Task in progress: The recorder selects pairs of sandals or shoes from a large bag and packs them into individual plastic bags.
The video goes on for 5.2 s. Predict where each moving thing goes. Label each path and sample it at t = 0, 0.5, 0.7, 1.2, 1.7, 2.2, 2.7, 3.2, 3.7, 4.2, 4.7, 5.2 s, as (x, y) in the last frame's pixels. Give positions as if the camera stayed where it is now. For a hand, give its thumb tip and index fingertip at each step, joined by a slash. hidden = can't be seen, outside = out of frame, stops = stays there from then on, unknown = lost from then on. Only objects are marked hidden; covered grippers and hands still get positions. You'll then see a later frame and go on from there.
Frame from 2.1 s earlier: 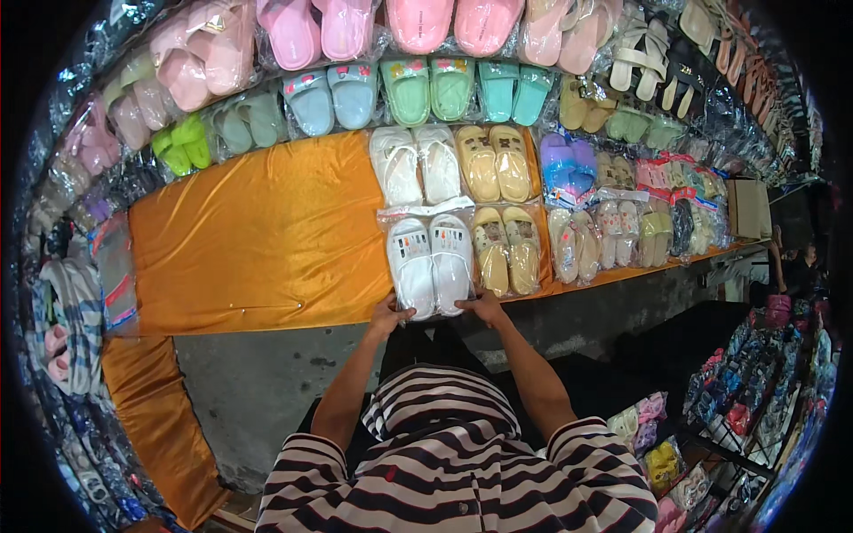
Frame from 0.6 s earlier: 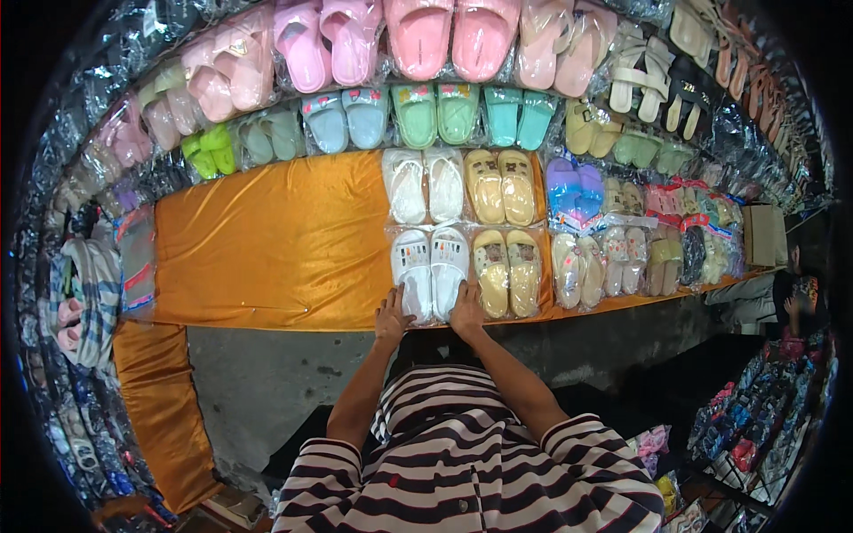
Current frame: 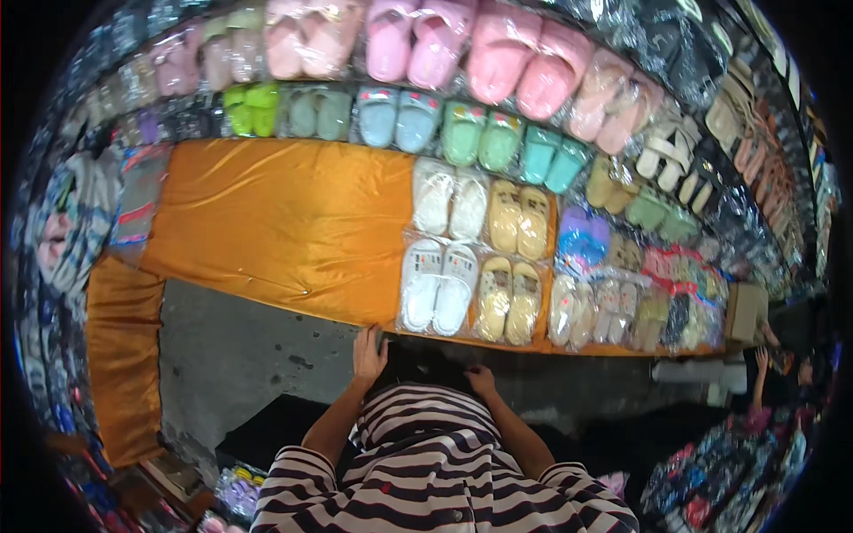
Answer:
left hand: (384, 342)/(376, 326) (389, 419)/(386, 419) (394, 438)/(392, 438) (358, 433)/(360, 431) (311, 426)/(315, 426) (253, 398)/(260, 399) (225, 382)/(229, 381) (167, 345)/(171, 345) (75, 273)/(72, 271) (71, 251)/(68, 261) (80, 249)/(78, 266) (62, 242)/(64, 250)
right hand: (466, 371)/(469, 365) (475, 358)/(472, 361) (475, 370)/(475, 372) (398, 343)/(399, 345) (372, 340)/(375, 343) (255, 312)/(263, 312) (236, 300)/(244, 302) (164, 284)/(164, 283) (72, 238)/(70, 235) (75, 221)/(71, 214) (86, 220)/(80, 204) (77, 216)/(76, 208)

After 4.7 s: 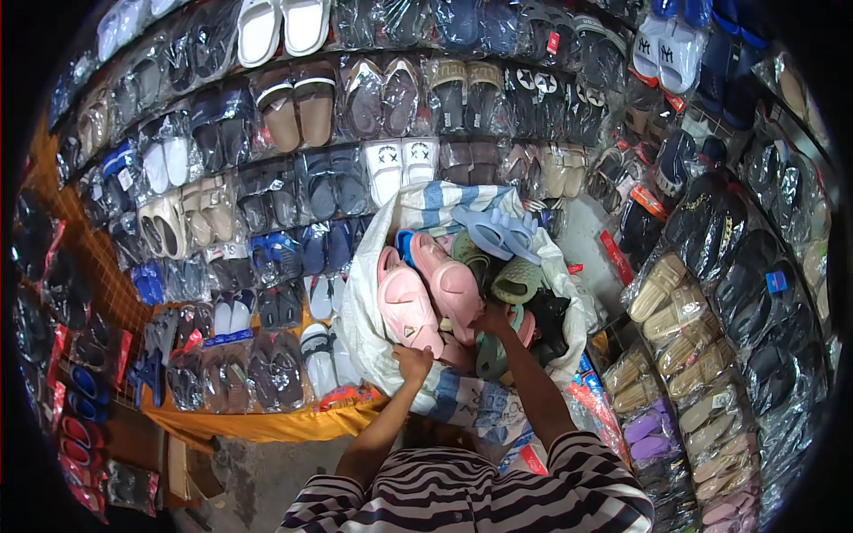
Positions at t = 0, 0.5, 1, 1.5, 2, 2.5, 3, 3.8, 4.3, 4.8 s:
light pink cross-strap sandal: (409, 312) (418, 288) (438, 295) (453, 307) (495, 415) (530, 488) (560, 531) (550, 532) stops
light pink cross-strap sandal: (448, 282) (459, 286) (475, 311) (491, 330) (505, 456) (534, 517) outside outside outside outside
left hand: (430, 349)/(399, 347) (440, 330)/(418, 321) (432, 338)/(414, 321) (432, 348)/(428, 332) (450, 443)/(454, 423) (484, 496)/(490, 479) outside/(515, 527) outside/(511, 532) outside/(519, 528) outside/(522, 520)
right hand: (471, 327)/(483, 294) (471, 306)/(476, 288) (472, 343)/(489, 322) (481, 369)/(500, 349) (476, 488)/(498, 479) (500, 526)/(518, 524) outside outside outside outside

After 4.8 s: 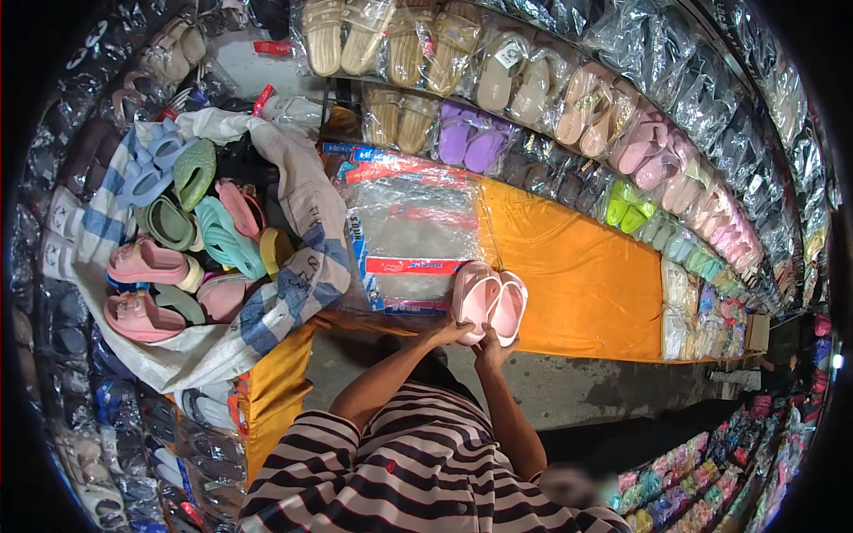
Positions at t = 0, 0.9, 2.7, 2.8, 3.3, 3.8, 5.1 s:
light pink cross-strap sandal: (475, 301) (480, 293) (465, 289) (467, 288) (481, 294) (489, 297) (478, 319)
light pink cross-strap sandal: (508, 308) (513, 303) (503, 271) (505, 270) (516, 270) (522, 270) (507, 298)
clear plastic bag with red header: (417, 232) (417, 232) (408, 225) (407, 225) (410, 255) (422, 283) (414, 251)
left hand: (472, 325)/(457, 310) (480, 320)/(461, 304) (395, 260)/(399, 259) (388, 259)/(390, 257) (371, 293)/(373, 290) (375, 261)/(373, 256) (399, 304)/(400, 276)
right hand: (485, 326)/(511, 328) (503, 317)/(512, 328) (509, 307)/(518, 301) (511, 306)/(518, 301) (523, 309)/(525, 299) (527, 314)/(529, 304) (515, 333)/(515, 326)

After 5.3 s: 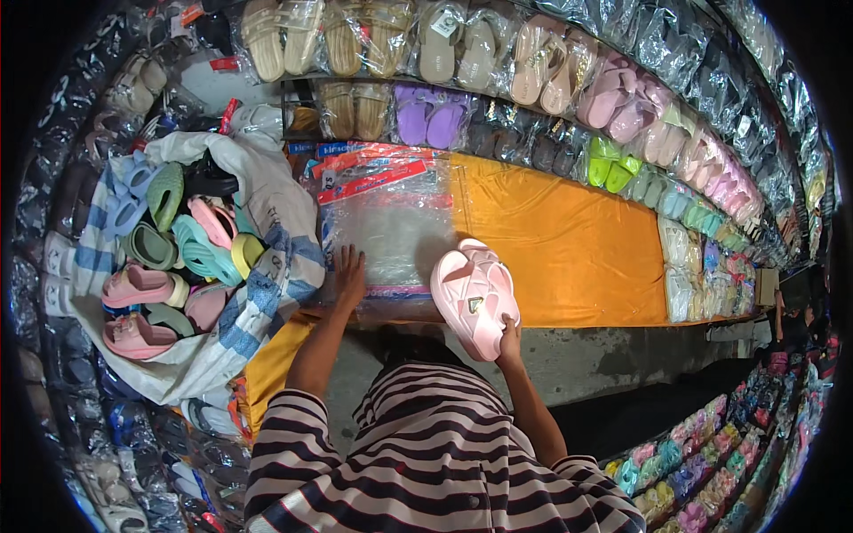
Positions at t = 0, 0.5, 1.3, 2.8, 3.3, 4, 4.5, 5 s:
light pink cross-strap sandal: (467, 304) (480, 322) (452, 361) (430, 315) (414, 303) (409, 281) (404, 283) (400, 277)
light pink cross-strap sandal: (494, 280) (506, 290) (462, 312) (454, 283) (443, 275) (441, 259) (432, 256) (433, 256)
left hand: (361, 278)/(362, 254) (395, 317)/(403, 297) (394, 287)/(396, 282) (401, 294)/(402, 286) (394, 299)/(397, 289) (377, 278)/(363, 274) (370, 272)/(382, 274) (391, 291)/(402, 294)
right hand: (505, 315)/(506, 308) (519, 332)/(519, 322) (495, 349)/(490, 337) (472, 312)/(481, 301) (457, 304)/(468, 295) (452, 283)/(460, 276) (448, 283)/(458, 274) (443, 279)/(458, 274)

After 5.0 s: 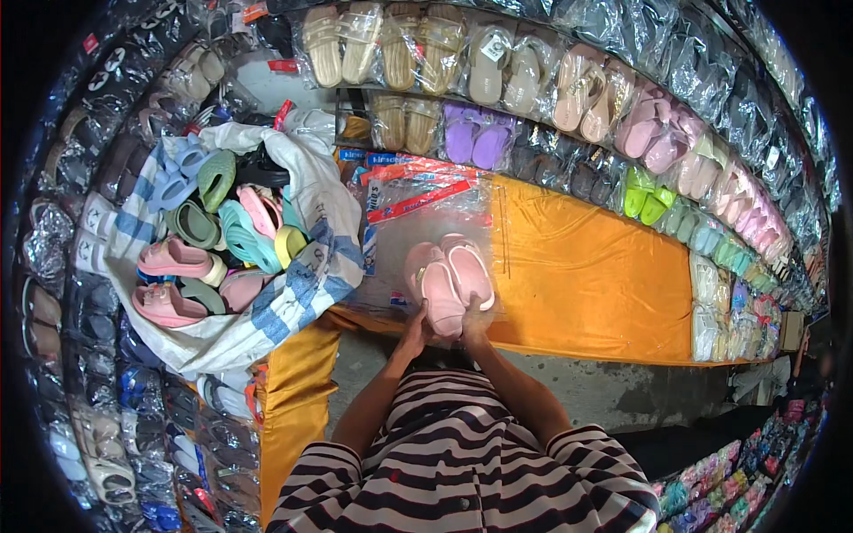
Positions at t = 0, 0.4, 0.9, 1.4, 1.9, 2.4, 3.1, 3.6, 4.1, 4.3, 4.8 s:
light pink cross-strap sandal: (435, 288) (425, 279) (423, 275) (415, 282) (413, 280) (416, 277) (410, 274) (403, 264) stops
light pink cross-strap sandal: (468, 272) (459, 261) (454, 252) (446, 262) (447, 263) (449, 263) (446, 263) (441, 257) stops
left hand: (424, 300)/(435, 305) (431, 303)/(437, 307) (440, 321)/(447, 317) (422, 331)/(429, 334) (429, 318)/(430, 321) (431, 329)/(429, 324) (410, 322)/(410, 310) (401, 316)/(398, 309) (390, 305)/(375, 302) (389, 305)/(380, 305) (379, 292)/(386, 287)
right hand: (476, 295)/(491, 292) (467, 283)/(480, 283) (461, 269)/(481, 269) (481, 335)/(479, 319) (458, 300)/(490, 273) (461, 306)/(474, 294) (463, 314)/(453, 305) (463, 302)/(460, 297) (470, 289)/(467, 283) (472, 287)/(473, 283) (465, 306)/(465, 294)

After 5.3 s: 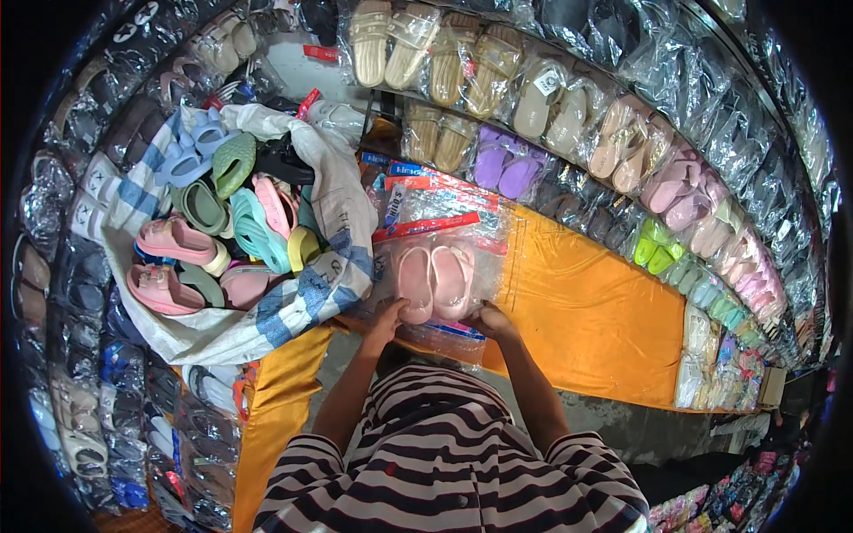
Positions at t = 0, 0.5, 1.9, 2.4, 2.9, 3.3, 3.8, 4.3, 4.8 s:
light pink cross-strap sandal: (414, 284) (410, 277) (537, 412) (580, 419) (631, 395) (645, 396) (666, 402) (684, 385) (690, 382)
light pink cross-strap sandal: (452, 281) (454, 275) (547, 437) (584, 444) (629, 422) (644, 420) (666, 418) (687, 398) (694, 389)
clear plastic bag with red header: (432, 281) (434, 273) (522, 401) (558, 412) (602, 400) (617, 396) (639, 398) (658, 384) (664, 378)
left hand: (405, 302)/(404, 298) (403, 320)/(394, 303) (474, 416)/(484, 392) (515, 417)/(521, 393) (568, 397)/(578, 378) (587, 402)/(590, 383) (615, 410)/(612, 391) (641, 400)/(634, 385) (648, 401)/(641, 390)
right hand: (471, 307)/(466, 298) (452, 308)/(454, 307) (500, 441)/(505, 435) (538, 449)/(542, 448) (580, 431)/(583, 433) (601, 430)/(603, 430) (630, 431)/(632, 429) (655, 415)/(655, 412) (667, 407)/(667, 399)

